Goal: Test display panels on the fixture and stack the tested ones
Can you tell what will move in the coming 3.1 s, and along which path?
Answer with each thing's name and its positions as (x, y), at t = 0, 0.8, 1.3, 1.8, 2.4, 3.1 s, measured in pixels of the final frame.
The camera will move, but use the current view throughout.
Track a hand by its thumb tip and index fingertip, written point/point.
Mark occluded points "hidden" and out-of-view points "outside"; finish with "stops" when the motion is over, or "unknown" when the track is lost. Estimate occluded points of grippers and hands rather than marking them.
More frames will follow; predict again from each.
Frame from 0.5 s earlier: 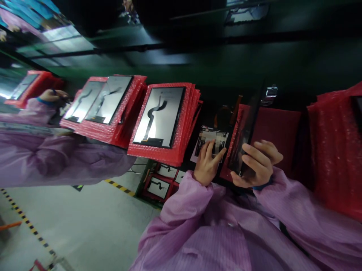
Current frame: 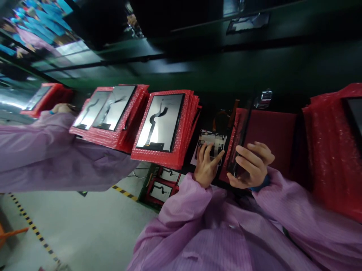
black display panel with silver back and flex cable: (242, 139) (238, 145) (231, 142) (241, 142) (238, 144) (242, 135)
left hand: (212, 160)/(223, 151) (215, 160)/(220, 152) (213, 146)/(219, 136) (243, 116)/(238, 89) (240, 117)/(244, 93) (218, 154)/(221, 148)
right hand: (229, 173)/(232, 162) (227, 172)/(230, 159) (224, 167)/(229, 157) (253, 133)/(264, 113) (217, 172)/(219, 153) (226, 171)/(227, 160)

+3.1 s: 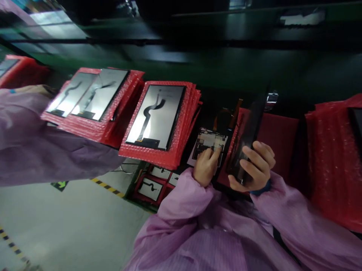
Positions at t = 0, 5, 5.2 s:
black display panel with silver back and flex cable: (251, 138) hidden (238, 137)
right hand: (229, 176)/(234, 165) (232, 185)/(262, 158) (222, 182)/(230, 155)

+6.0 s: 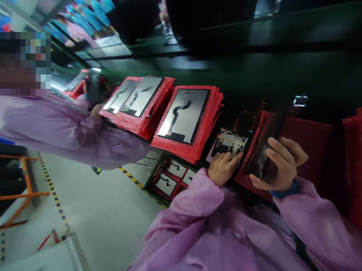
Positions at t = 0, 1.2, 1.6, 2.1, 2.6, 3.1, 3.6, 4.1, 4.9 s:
black display panel with silver back and flex cable: (270, 143) (293, 158) (283, 152) stops
left hand: (233, 161)/(241, 154) (249, 176)/(251, 160) (248, 178)/(253, 165) (255, 128)/(254, 131) (255, 136)/(252, 140) (253, 136)/(251, 140) (253, 132)/(250, 137) (226, 107)/(229, 104) (225, 105)/(227, 103)
right hand: (247, 173)/(257, 152) (299, 195)/(310, 176) (299, 191)/(287, 171) (259, 138)/(258, 142) (256, 141)/(256, 143) (257, 139)/(256, 142) (256, 137)/(257, 142) (287, 129)/(286, 124) (233, 135)/(230, 136)

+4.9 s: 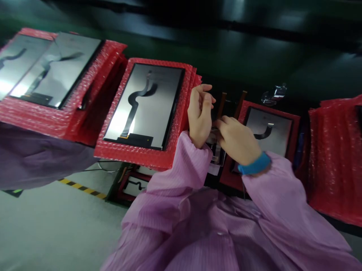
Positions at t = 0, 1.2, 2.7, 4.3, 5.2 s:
left hand: (210, 92)/(212, 90) (204, 124)/(206, 129) (206, 127)/(204, 129) (202, 126)/(202, 128) (200, 144)/(201, 136)
right hand: (218, 131)/(214, 133) (213, 127)/(213, 132) (212, 129)/(209, 130) (212, 126)/(207, 128) (211, 125)/(209, 126)

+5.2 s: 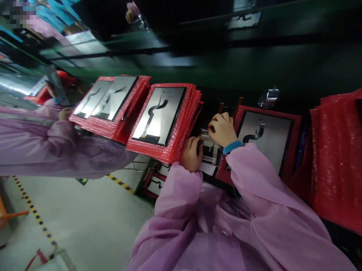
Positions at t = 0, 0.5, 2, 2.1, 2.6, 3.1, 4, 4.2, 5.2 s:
left hand: (199, 144)/(201, 138) (201, 144)/(202, 138) (206, 141)/(203, 129) (207, 139)/(204, 129) (207, 138)/(206, 131) (203, 135)/(206, 133) (202, 134)/(205, 134) stops

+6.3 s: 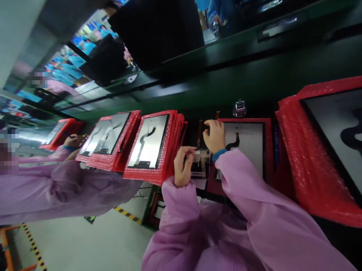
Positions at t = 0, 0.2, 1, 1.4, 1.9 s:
left hand: (190, 152)/(194, 150) (231, 204)/(235, 213) (189, 123)/(193, 121) (202, 138)/(199, 129) (197, 120)/(195, 115)
right hand: (207, 131)/(203, 124) (210, 130)/(209, 120) (226, 128)/(223, 124) (231, 136)/(231, 138) (223, 133)/(216, 137)

